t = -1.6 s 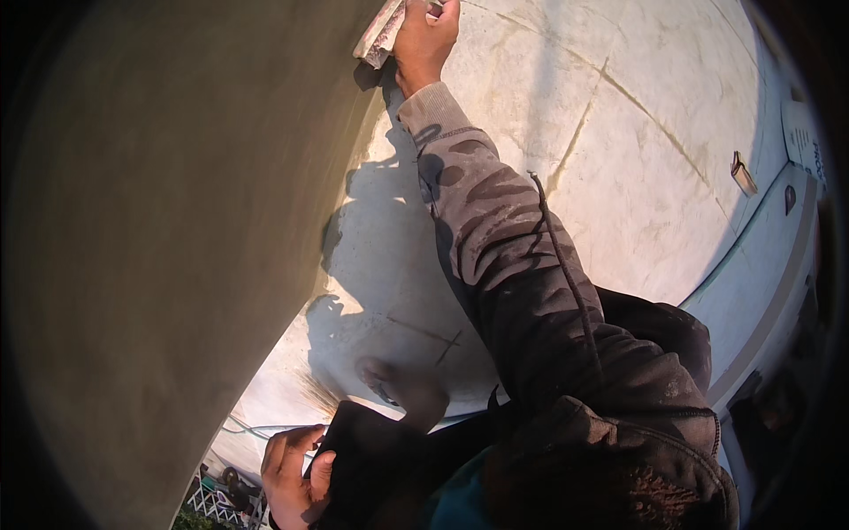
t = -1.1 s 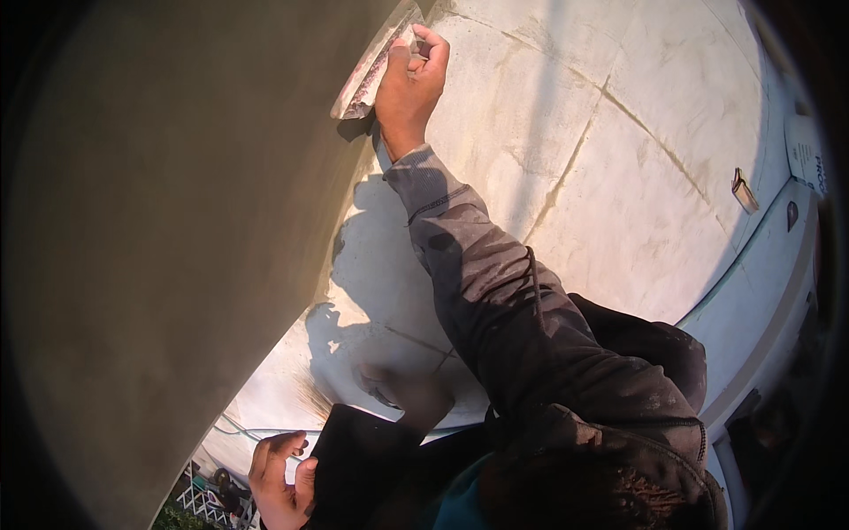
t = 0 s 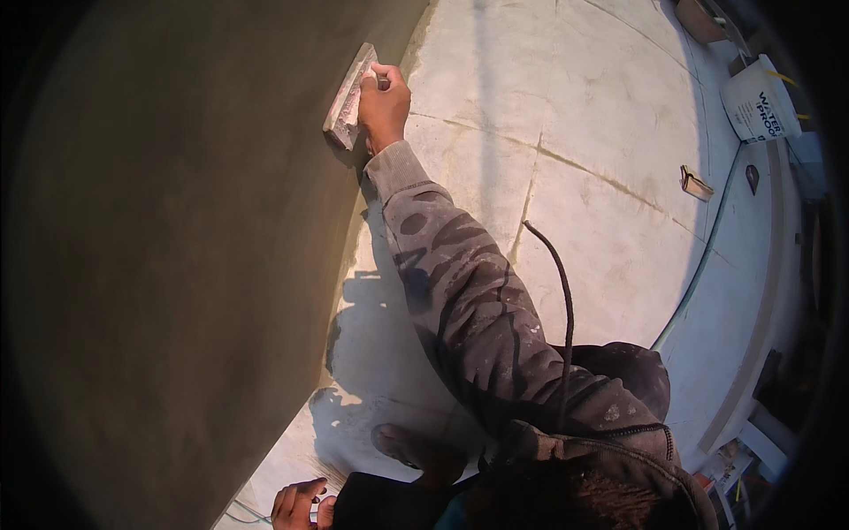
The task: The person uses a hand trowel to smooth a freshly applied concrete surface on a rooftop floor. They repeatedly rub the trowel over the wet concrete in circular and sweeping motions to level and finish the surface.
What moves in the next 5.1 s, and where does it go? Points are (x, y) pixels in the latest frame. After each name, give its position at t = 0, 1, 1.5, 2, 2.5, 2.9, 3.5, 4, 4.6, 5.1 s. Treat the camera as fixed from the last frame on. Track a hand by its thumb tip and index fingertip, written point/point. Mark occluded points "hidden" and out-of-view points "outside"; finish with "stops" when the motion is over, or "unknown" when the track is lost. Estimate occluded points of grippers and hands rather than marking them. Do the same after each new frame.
rectangular hand trowel: (350, 97) (285, 263) (282, 250) (304, 158) (246, 375) (265, 437) (239, 432) (263, 444) (252, 442) (268, 423)
left hand: (324, 501)/(321, 480) (350, 516)/(337, 502) (344, 522)/(329, 508) outside/(331, 529) (367, 528)/(352, 517) (359, 521)/(342, 513) outside/(185, 529) outside/(190, 523) outside/(184, 519) outside/(186, 520)
right hand: (364, 83)/(367, 75) (294, 245)/(292, 228) (288, 228)/(289, 211) (319, 117)/(313, 116) (242, 344)/(242, 324) (270, 445)/(263, 449) (242, 431)/(235, 429) (270, 449)/(259, 460) (263, 450)/(254, 460) (276, 432)/(264, 434)

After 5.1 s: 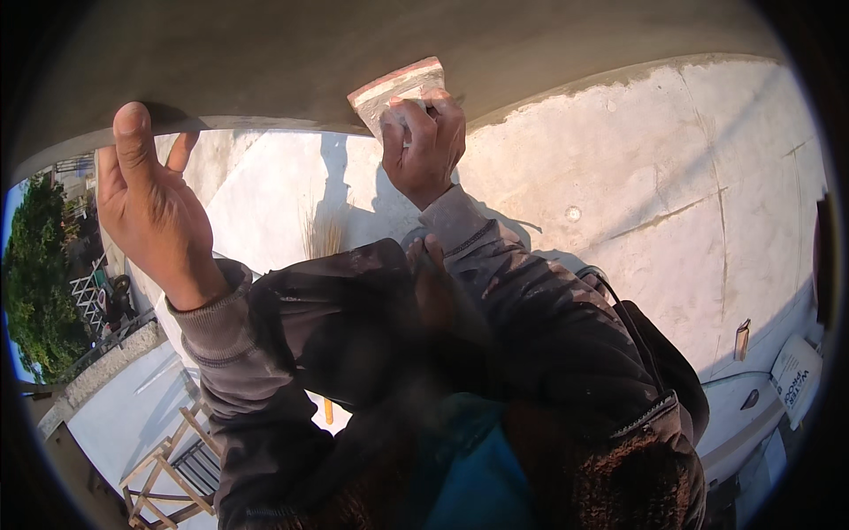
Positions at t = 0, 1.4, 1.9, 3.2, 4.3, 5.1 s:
rectangular hand trowel: (399, 97) (428, 152) (577, 72) (519, 108) (478, 116) (486, 104)
left hand: (124, 117)/(146, 101) (89, 137)/(107, 86) (84, 172)/(112, 105) (35, 255)/(82, 126) (38, 242)/(82, 134) (35, 244)/(66, 139)
right hand: (383, 118)/(388, 98) (449, 147)/(467, 144) (604, 69)/(607, 68) (537, 103)/(539, 95) (490, 114)/(508, 107) (501, 103)/(514, 102)

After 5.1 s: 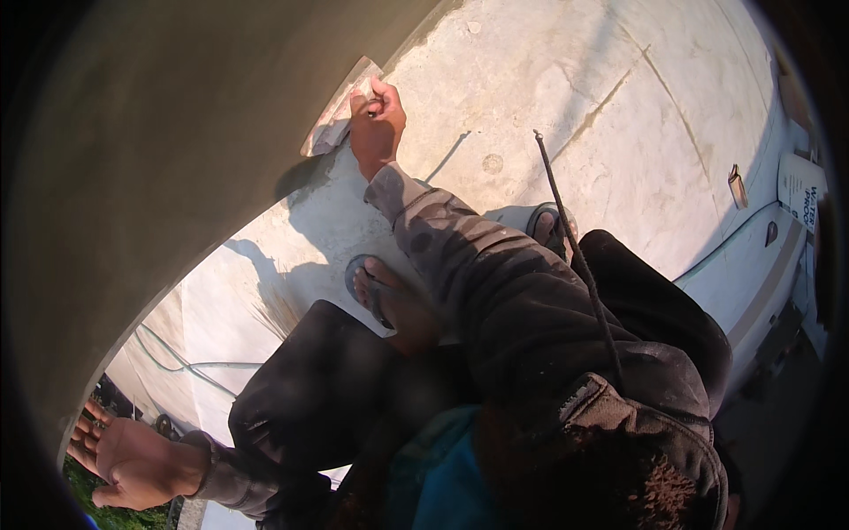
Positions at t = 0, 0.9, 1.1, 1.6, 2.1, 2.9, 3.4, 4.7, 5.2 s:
rectangular hand trowel: (341, 107) (387, 57) (400, 22) outside (305, 129) outside (292, 135) (256, 164) (290, 128)
right hand: (353, 97)/(367, 86) (413, 35)/(429, 25) outside outside (322, 108)/(348, 81) outside (292, 134)/(310, 100) (257, 176)/(272, 153) (309, 124)/(324, 109)

